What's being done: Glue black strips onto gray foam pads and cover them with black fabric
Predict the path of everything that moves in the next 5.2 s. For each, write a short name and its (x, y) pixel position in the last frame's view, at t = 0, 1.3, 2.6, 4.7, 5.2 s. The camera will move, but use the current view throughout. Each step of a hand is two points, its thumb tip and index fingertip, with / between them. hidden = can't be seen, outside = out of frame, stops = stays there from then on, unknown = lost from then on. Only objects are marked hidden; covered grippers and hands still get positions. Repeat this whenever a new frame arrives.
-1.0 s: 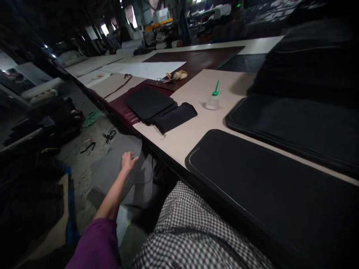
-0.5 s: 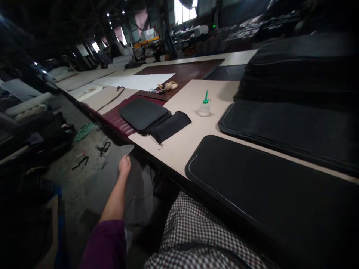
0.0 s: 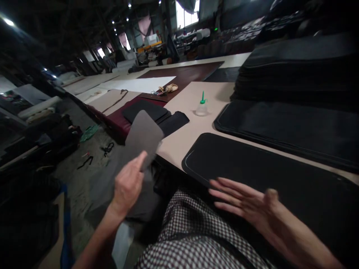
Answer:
gray foam pad: (136, 153) (205, 208) (256, 181) (252, 180) (301, 200)
left hand: (140, 172)/(143, 155) (146, 183)/(142, 181) (204, 151)/(201, 147) (209, 154)/(199, 143) unknown
right hand: (256, 179)/(214, 179) (289, 230)/(276, 217) outside outside outside

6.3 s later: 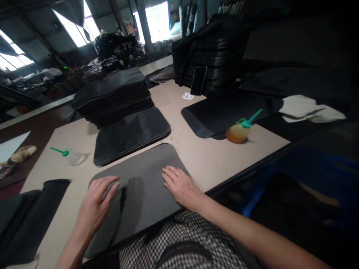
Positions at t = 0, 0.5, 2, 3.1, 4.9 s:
left hand: (117, 187)/(118, 180) (159, 148)/(159, 149) (156, 169)/(150, 153) outside/(96, 249) (135, 191)/(132, 173)
right hand: (167, 184)/(162, 176) (168, 183)/(163, 174) (161, 161)/(158, 152) (158, 164)/(158, 153) unknown

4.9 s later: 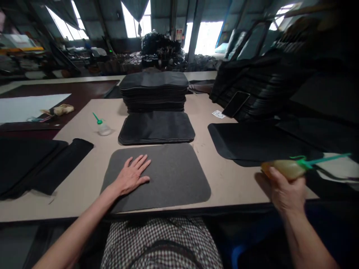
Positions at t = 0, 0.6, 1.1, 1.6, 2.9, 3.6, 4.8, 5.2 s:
amber glue bottle with green nozzle: hidden (156, 159) (125, 158) (121, 155) (177, 143) (200, 144) (217, 162) (147, 175)
left hand: (149, 176)/(150, 160) (149, 190)/(148, 171) (144, 183)/(142, 164) (142, 185)/(141, 166) (144, 183)/(143, 166) (143, 182)/(142, 166) (143, 182)/(142, 166) (114, 169)/(119, 163)

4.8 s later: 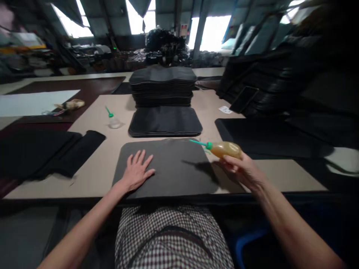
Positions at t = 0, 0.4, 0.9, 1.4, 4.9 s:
amber glue bottle with green nozzle: (225, 150) (162, 161) (133, 170) (143, 180) hidden
left hand: (153, 170)/(152, 156) (127, 158)/(130, 153) (128, 165)/(130, 161) (131, 173)/(130, 162) (73, 158)/(79, 155)
right hand: (223, 157)/(223, 147) (156, 164)/(161, 150) (123, 176)/(132, 161) (134, 188)/(139, 172) unknown

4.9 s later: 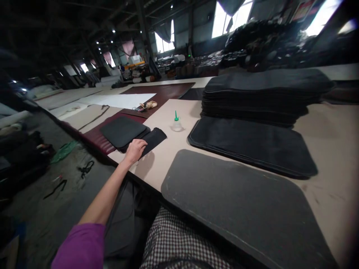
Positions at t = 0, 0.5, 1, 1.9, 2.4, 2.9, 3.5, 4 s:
black fabric strip: (151, 140) (152, 141) (201, 160) outside (278, 226) (282, 223) (271, 216) (272, 217)
left hand: (145, 147)/(148, 145) (150, 146)/(150, 147) (186, 146)/(184, 147) (290, 249)/(271, 251) (258, 174)/(249, 174) (269, 174)/(261, 173) (256, 170)/(250, 169) (256, 169)/(250, 168)

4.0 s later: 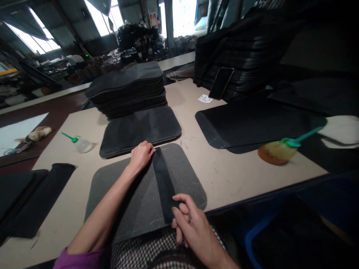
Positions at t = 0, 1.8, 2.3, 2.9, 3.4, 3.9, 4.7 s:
black fabric strip: hidden hidden hidden (14, 210) outside outside outside
left hand: (154, 150)/(152, 151) (153, 156)/(153, 153) (46, 206)/(62, 186) outside outside/(51, 257) (45, 266)/(86, 237) outside
right hand: (173, 206)/(172, 201) (182, 228)/(175, 212) unknown

